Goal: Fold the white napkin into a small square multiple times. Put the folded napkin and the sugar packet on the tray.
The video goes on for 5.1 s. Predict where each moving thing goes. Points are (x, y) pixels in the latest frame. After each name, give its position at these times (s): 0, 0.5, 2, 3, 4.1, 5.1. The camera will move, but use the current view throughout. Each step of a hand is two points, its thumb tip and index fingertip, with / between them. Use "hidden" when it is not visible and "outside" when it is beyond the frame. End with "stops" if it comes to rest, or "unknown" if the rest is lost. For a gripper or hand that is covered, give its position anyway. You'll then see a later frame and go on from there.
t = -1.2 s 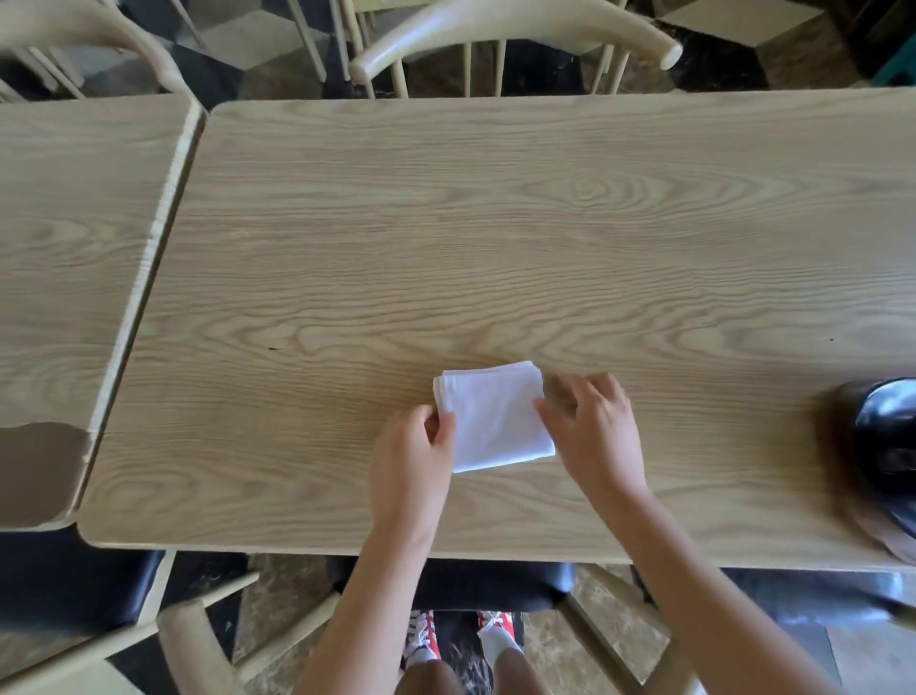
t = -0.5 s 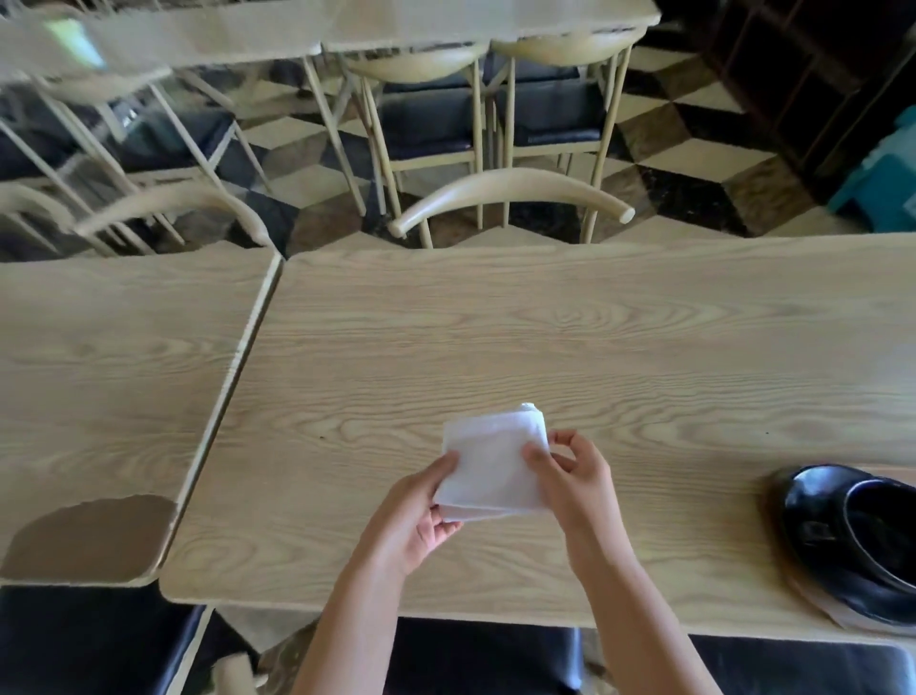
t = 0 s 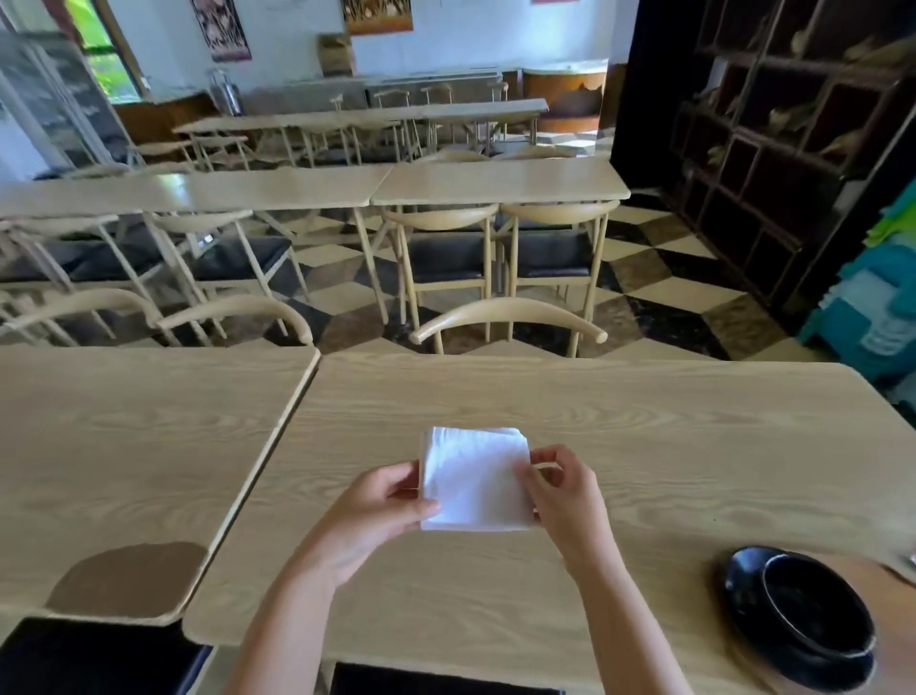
white folded napkin: (477, 479) (490, 564) outside outside (889, 593) (900, 605)
left hand: (447, 515)/(455, 483) (431, 601)/(441, 514) outside (890, 627)/(864, 566) outside/(880, 603) outside
right hand: (518, 460)/(520, 465) (555, 536)/(552, 534) outside outside outside/(894, 571) outside

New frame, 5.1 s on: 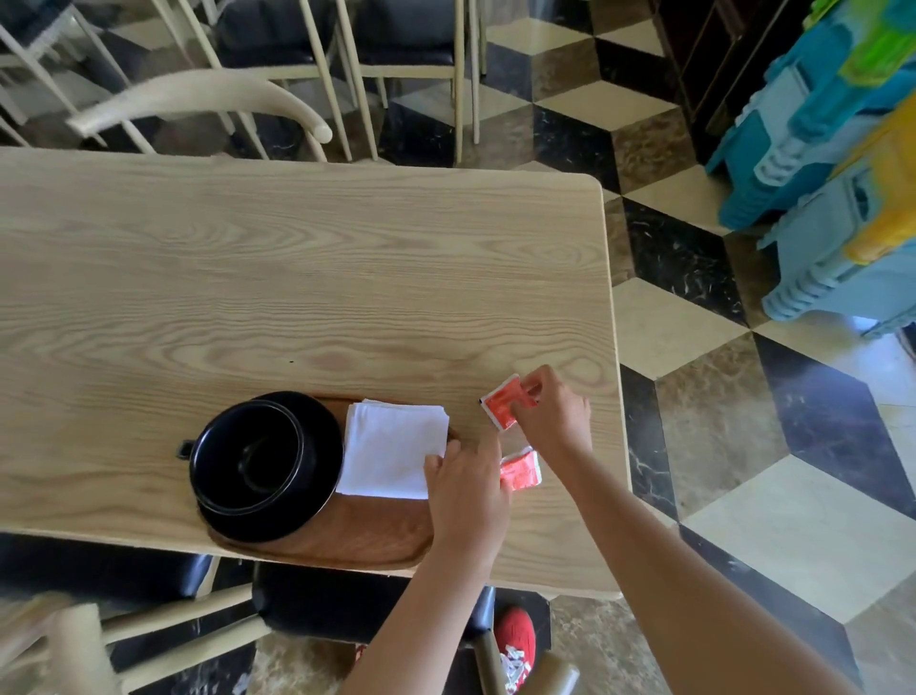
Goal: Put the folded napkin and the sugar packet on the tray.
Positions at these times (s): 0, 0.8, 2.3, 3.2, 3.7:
red sugar packet: (507, 401) (458, 258) (197, 217) (354, 468) (369, 538)
red sugar packet: (518, 470) (437, 293) (232, 236) (358, 464) (369, 539)
left hand: (503, 504)/(497, 476) (437, 286)/(427, 280) (163, 287)/(201, 289) (309, 478)/(308, 454) (338, 528)/(342, 515)
right hand: (516, 399)/(524, 386) (455, 261)/(473, 225) (247, 330)/(193, 308) (403, 449)/(389, 470) (396, 520)/(386, 530)

